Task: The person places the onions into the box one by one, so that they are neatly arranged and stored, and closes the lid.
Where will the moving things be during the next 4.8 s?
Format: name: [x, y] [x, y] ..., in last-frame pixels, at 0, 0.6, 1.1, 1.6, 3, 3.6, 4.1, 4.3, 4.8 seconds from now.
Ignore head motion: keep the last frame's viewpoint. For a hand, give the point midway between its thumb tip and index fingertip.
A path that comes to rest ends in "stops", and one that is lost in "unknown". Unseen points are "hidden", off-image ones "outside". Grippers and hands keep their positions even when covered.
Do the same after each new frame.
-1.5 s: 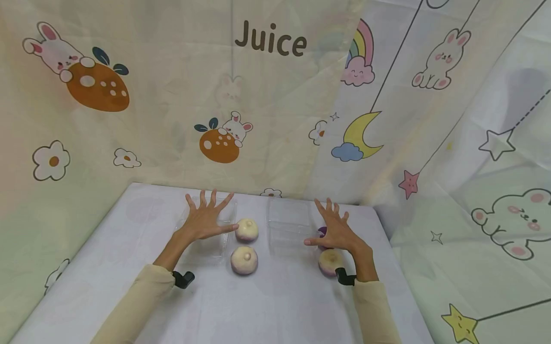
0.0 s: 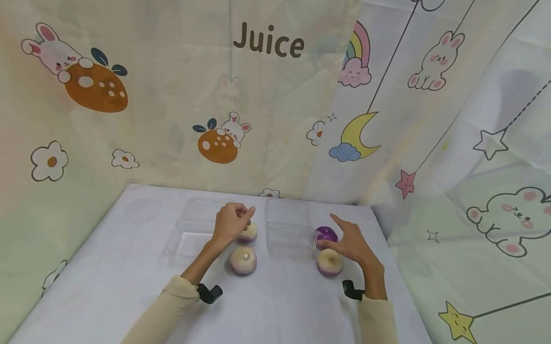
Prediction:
left hand: [254, 215] [267, 228] [269, 233] [269, 239] [267, 248] stops
right hand: [328, 230] [332, 237] [334, 243] [334, 248] [336, 259] [336, 264] stops

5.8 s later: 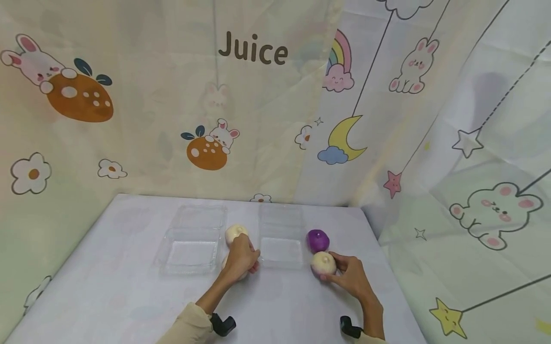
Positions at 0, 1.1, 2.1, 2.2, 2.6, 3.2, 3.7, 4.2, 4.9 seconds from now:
cream and purple onion: [323, 265] [323, 265] [326, 264] [326, 263] [326, 263] [326, 260] [325, 259] [323, 254] [315, 249]
right hand: [327, 266] [328, 266] [330, 265] [330, 264] [330, 263] [330, 262] [329, 260] [327, 256] [319, 250]

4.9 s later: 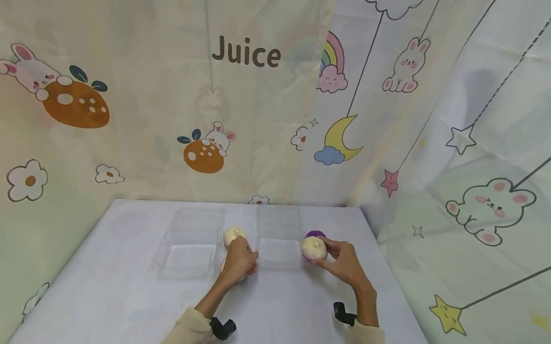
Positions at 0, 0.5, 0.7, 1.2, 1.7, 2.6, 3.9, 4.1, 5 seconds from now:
cream and purple onion: [313, 249] [309, 247] [307, 247] [301, 247] [296, 247] [286, 246] [275, 246] [274, 246] [270, 247]
right hand: [317, 250] [311, 248] [309, 248] [304, 248] [298, 249] [289, 247] [276, 247] [275, 247] [271, 248]

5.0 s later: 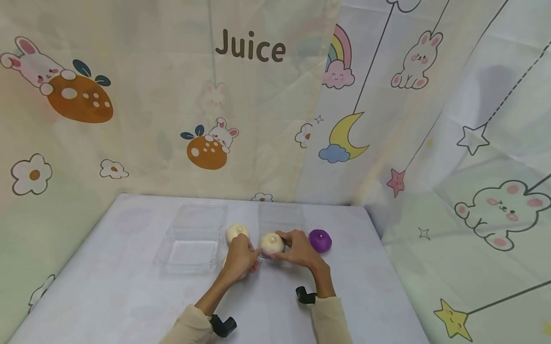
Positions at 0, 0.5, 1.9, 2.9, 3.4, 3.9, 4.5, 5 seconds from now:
right hand: [273, 246] [273, 246] [274, 248] [275, 249] [274, 248] [276, 247] [281, 245] [286, 243]

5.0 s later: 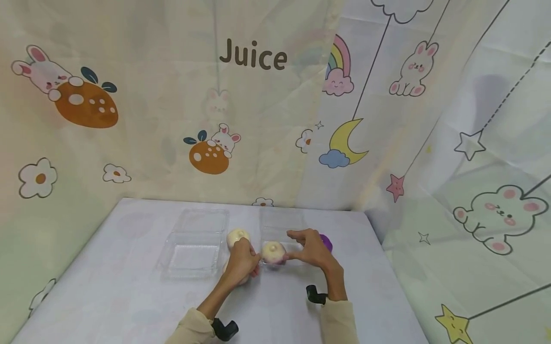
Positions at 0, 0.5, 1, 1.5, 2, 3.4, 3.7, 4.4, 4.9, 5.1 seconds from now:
right hand: [287, 246] [297, 241] [308, 239] [313, 238] [318, 239] [322, 243] stops

